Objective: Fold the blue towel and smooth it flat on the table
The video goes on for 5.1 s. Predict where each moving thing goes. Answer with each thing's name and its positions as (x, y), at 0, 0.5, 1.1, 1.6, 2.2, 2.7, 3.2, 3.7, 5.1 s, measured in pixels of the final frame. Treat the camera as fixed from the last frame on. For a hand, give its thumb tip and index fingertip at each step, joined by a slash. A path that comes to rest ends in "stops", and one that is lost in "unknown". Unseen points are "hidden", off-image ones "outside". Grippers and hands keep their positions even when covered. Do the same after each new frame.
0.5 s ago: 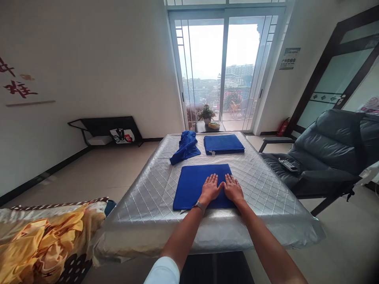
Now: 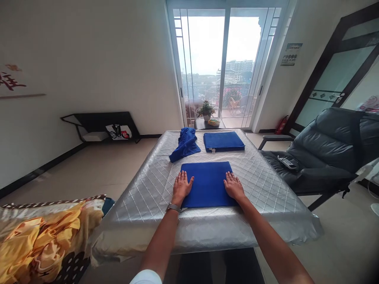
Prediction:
left hand: (192, 177)/(185, 172) (192, 178)/(185, 172) (191, 177)/(183, 172) (230, 167)/(227, 163) (197, 167)/(191, 163) (192, 168)/(186, 163) stops
right hand: (225, 181)/(227, 174) (221, 168)/(223, 162) (221, 168)/(224, 163) (223, 173)/(223, 164) (221, 168)/(223, 163) stops

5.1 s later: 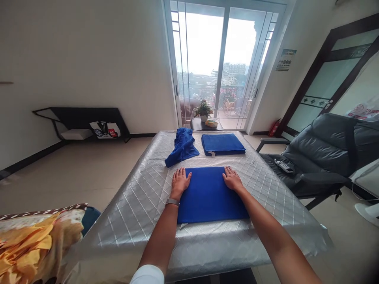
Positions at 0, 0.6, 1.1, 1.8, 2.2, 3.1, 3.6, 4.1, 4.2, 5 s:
left hand: (190, 173)/(184, 168) (190, 172)/(183, 167) (233, 172)/(230, 168) (212, 173)/(207, 167) (191, 174)/(185, 168) (190, 173)/(184, 167) (233, 184)/(229, 176) (190, 188)/(181, 180) (189, 189)/(180, 181) (221, 198)/(215, 186)
right hand: (223, 174)/(225, 167) (223, 173)/(225, 166) (224, 177)/(224, 167) (223, 173)/(225, 166) (223, 173)/(225, 167) (225, 182)/(228, 174) (227, 185)/(226, 175) unknown

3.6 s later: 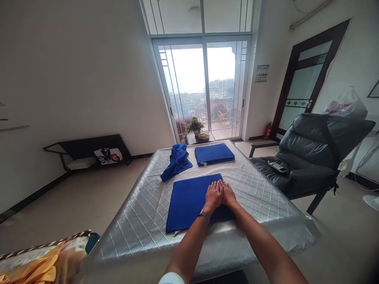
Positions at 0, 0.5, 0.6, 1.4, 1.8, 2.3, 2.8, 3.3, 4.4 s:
left hand: (223, 188)/(219, 182) (184, 198)/(176, 192) (183, 199)/(175, 193) (211, 203)/(206, 193) (208, 209)/(203, 199) (187, 215)/(179, 205) (186, 214)/(178, 206) (207, 212)/(208, 210) (186, 217)/(177, 207)

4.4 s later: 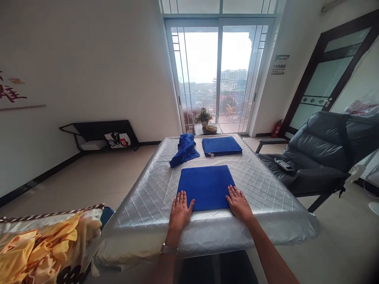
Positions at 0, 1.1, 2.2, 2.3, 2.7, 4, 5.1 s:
left hand: (193, 201)/(185, 192) (191, 199)/(183, 191) (195, 187)/(190, 180) (193, 188)/(188, 180) (193, 187)/(187, 181) (226, 179)/(222, 173) (191, 178)/(185, 174)
right hand: (228, 197)/(227, 187) (225, 185)/(225, 178) (225, 185)/(225, 178) (225, 185)/(225, 178) (225, 183)/(225, 175) (223, 176)/(224, 170) (221, 171)/(222, 166)

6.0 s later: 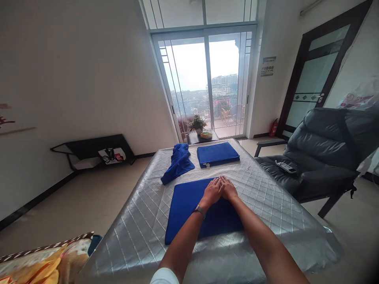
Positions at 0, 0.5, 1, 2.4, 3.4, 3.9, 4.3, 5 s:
left hand: (223, 187)/(221, 181) (209, 186)/(202, 181) (186, 190)/(178, 185) (217, 191)/(214, 183) (184, 205)/(176, 198) (184, 206)/(176, 198) (212, 210)/(206, 198) (187, 223)/(181, 211)
right hand: (220, 186)/(219, 178) (219, 184)/(219, 177) (219, 184)/(220, 177) (220, 195)/(220, 186) (220, 197)/(221, 187) (224, 208)/(226, 197) stops

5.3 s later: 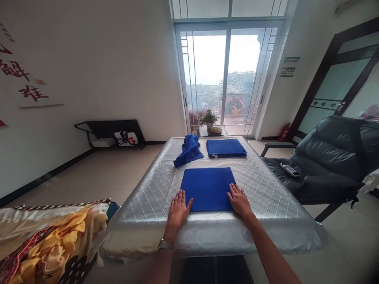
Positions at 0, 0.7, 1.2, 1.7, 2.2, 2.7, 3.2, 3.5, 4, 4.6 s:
left hand: (192, 200)/(184, 191) (190, 199)/(185, 191) (233, 203)/(231, 192) (192, 203)/(188, 193) (190, 202)/(187, 198) (187, 204)/(186, 208) (197, 203)/(197, 208) (231, 194)/(230, 186) (212, 189)/(206, 181) (195, 190)/(187, 183)

